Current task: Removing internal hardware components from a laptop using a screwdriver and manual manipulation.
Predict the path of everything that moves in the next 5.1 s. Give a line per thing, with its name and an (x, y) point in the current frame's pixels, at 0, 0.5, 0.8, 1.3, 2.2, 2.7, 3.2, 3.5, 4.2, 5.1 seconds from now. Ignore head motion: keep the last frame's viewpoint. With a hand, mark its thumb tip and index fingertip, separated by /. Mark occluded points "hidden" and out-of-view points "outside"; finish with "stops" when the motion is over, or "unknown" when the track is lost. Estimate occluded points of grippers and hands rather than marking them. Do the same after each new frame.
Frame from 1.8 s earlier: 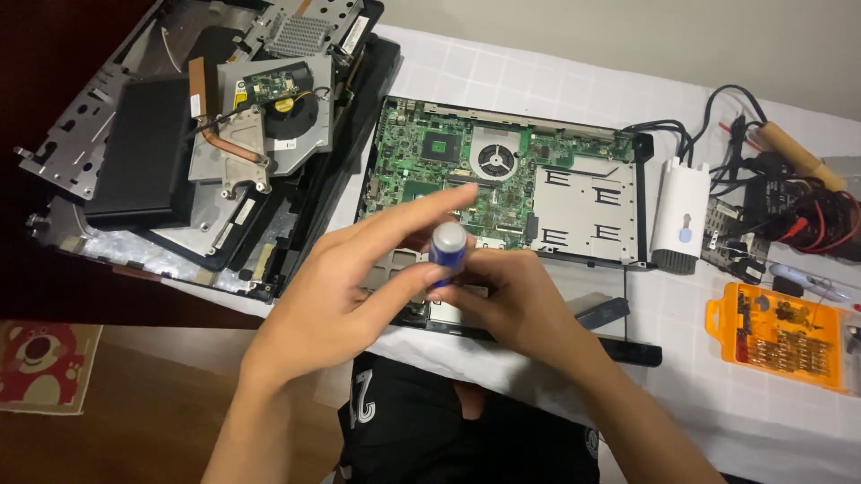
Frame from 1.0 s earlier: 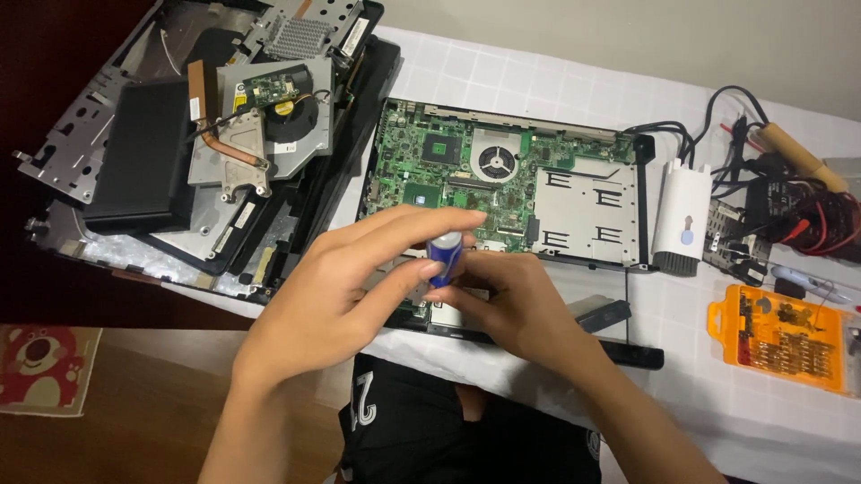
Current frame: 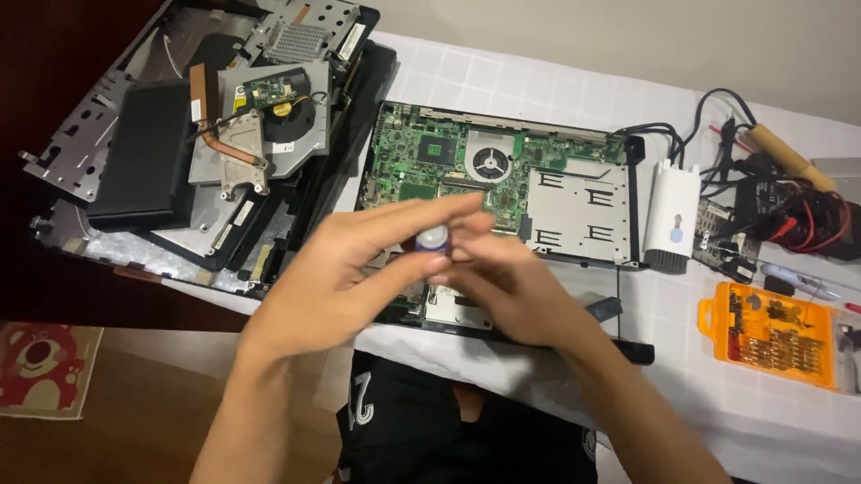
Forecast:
blue and gray screwdriver: (430, 247) (438, 270) (441, 267) (438, 253) (440, 267) (457, 227) (444, 192) (448, 194) (458, 187) (442, 185)
left hand: (442, 260)/(475, 193) (467, 290)/(465, 254) (455, 301)/(470, 194) (450, 285)/(464, 214) (449, 287)/(465, 228) (453, 241)/(469, 189) (440, 191)/(452, 152) (444, 194)/(456, 154) (453, 191)/(480, 156) (455, 194)/(447, 155)
right hand: (440, 277)/(422, 274) (427, 325)/(427, 280) (446, 298)/(439, 287) (426, 300)/(421, 291) (428, 297)/(442, 291) (453, 268)/(439, 270) (442, 228)/(420, 213) (447, 227)/(423, 210) (435, 242)/(436, 188) (437, 231)/(430, 169)

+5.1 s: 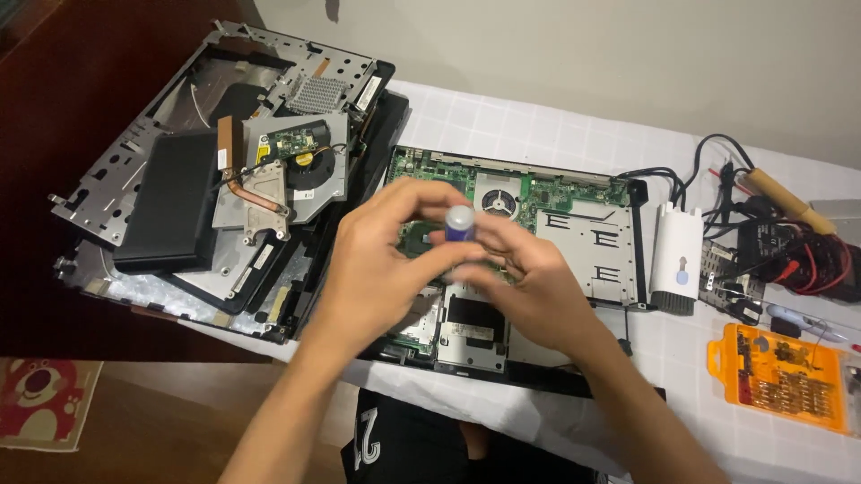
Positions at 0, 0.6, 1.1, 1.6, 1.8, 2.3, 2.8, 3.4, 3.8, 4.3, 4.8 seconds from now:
blue and gray screwdriver: (459, 234) (474, 219) (471, 222) (468, 223) (465, 227) (460, 229) (455, 236) (457, 252) (440, 241) (457, 243) (470, 240)
left hand: (472, 244)/(465, 208) (472, 233)/(464, 215) (471, 237)/(464, 222) (452, 235)/(454, 225) (461, 236)/(481, 184) (481, 244)/(487, 199) (490, 262)/(479, 217) (475, 285)/(480, 220) (466, 266)/(455, 257) (461, 270)/(458, 258) (458, 266)/(459, 262)
right hand: (453, 276)/(446, 216) (469, 246)/(459, 229) (459, 253)/(458, 233) (452, 256)/(449, 227) (456, 257)/(442, 237) (457, 255)/(445, 257) (453, 273)/(444, 237) (447, 281)/(447, 270) (441, 294)/(453, 267) (442, 290)/(455, 277) (455, 277)/(460, 285)

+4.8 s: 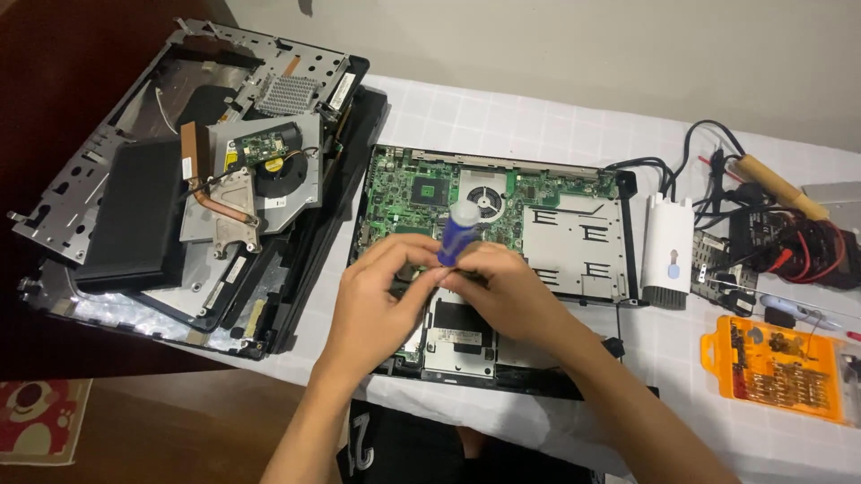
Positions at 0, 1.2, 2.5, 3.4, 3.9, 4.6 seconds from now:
blue and gray screwdriver: (453, 242) (442, 247) (423, 251) (424, 254) (382, 244) (383, 249)
left hand: (440, 271)/(442, 266) (448, 272)/(438, 263) (446, 278)/(430, 273) (442, 274)/(435, 267) (419, 257)/(418, 253) (421, 258)/(420, 256)
right hand: (440, 281)/(445, 288) (428, 283)/(435, 281) (433, 279)/(438, 284) (436, 320)/(433, 285) (448, 379)/(446, 284) (462, 355)/(449, 287)

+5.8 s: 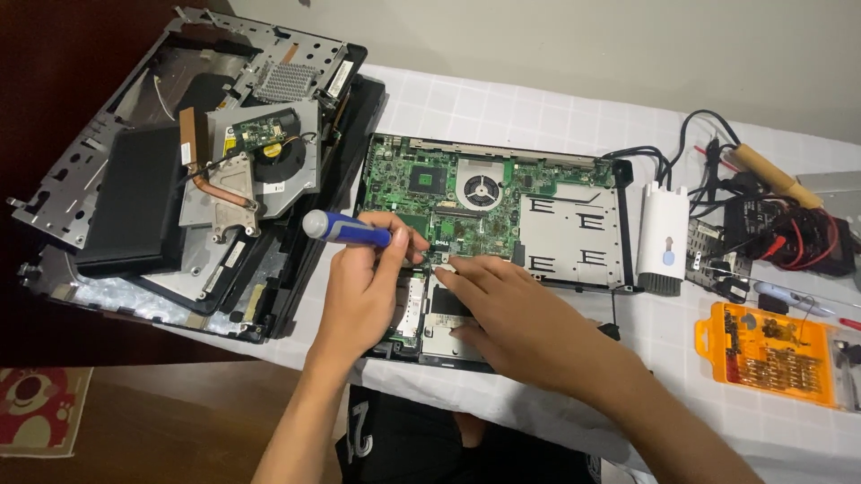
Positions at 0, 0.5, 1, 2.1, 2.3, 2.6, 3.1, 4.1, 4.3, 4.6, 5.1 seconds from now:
metal drive caddy with black film: (456, 316) (454, 312) (454, 311) (453, 313) (456, 309) (461, 309) (554, 240) (573, 208) (579, 211) (584, 216) (596, 217)
right hand: (458, 330)/(440, 280) (439, 357)/(436, 329) (431, 379)/(439, 342) (428, 377)/(434, 344) (426, 372)/(438, 342) (435, 376)/(440, 344) (527, 291)/(527, 250) (548, 245)/(569, 187) (554, 257)/(578, 195) (563, 263)/(582, 208) (571, 268)/(598, 199)

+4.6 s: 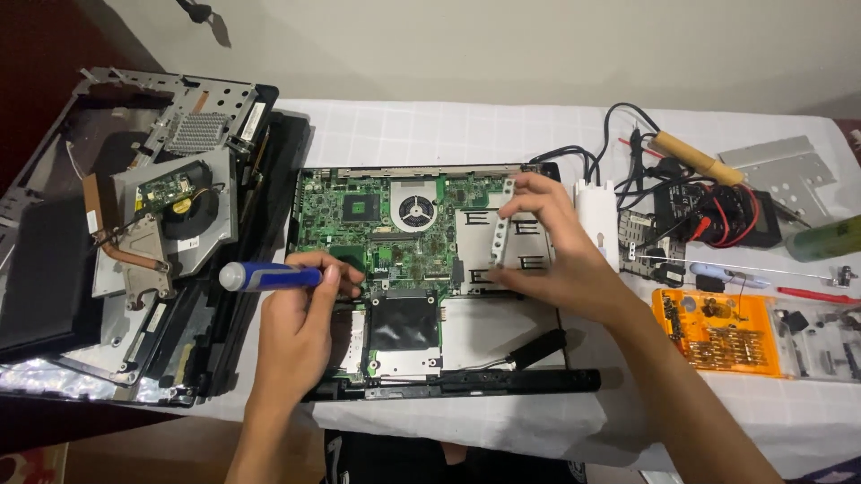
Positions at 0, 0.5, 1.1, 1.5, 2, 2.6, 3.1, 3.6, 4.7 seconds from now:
blue and gray screwdriver: (284, 277) (286, 276) (286, 277) (285, 279) (287, 279) (286, 278) (287, 277) (286, 278) (438, 172)
metal drive caddy with black film: (502, 229) (515, 228) (509, 229) (525, 235) (532, 249) (531, 248) (531, 251) (542, 236) (494, 230)
left hand: (332, 271)/(344, 271) (335, 270)/(347, 270) (335, 270)/(345, 271) (335, 272)/(347, 272) (336, 272)/(346, 273) (335, 272)/(347, 271) (335, 271)/(346, 273) (335, 272)/(347, 272) (472, 233)/(454, 222)
right hand: (493, 277)/(500, 221) (503, 279)/(516, 209) (499, 285)/(508, 221) (512, 285)/(541, 231) (537, 298)/(548, 216) (538, 293)/(541, 214) (535, 299)/(538, 222) (549, 280)/(556, 207) (530, 220)/(497, 212)

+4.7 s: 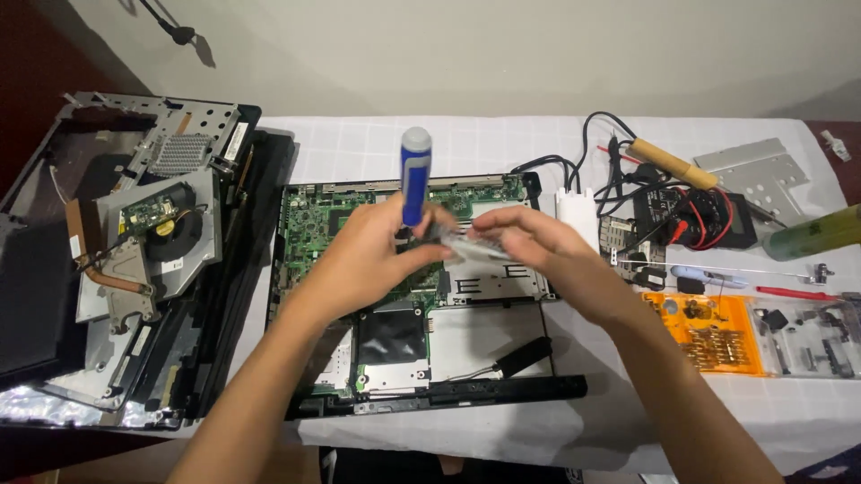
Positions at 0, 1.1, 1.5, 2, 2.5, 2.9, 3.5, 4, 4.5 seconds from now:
blue and gray screwdriver: (413, 191) (400, 195) (404, 197) (405, 199) (398, 195) (393, 192) (400, 197) stops
metal drive caddy with black film: (471, 246) (404, 244) (407, 245) (409, 245) (405, 247) stops
left hand: (449, 250)/(430, 240) (386, 229)/(383, 239) (390, 230)/(388, 239) (395, 231)/(385, 245) (397, 231)/(381, 240) (392, 227)/(388, 230) (397, 231)/(378, 235) (393, 234)/(381, 240) (391, 232)/(379, 243)
right hand: (505, 236)/(475, 227) (501, 230)/(493, 221) (501, 230)/(487, 227) (491, 234)/(487, 244) (614, 272)/(599, 290) (680, 315)/(664, 312) (636, 305)/(631, 305) (461, 295)/(446, 296) (470, 293)/(460, 298)

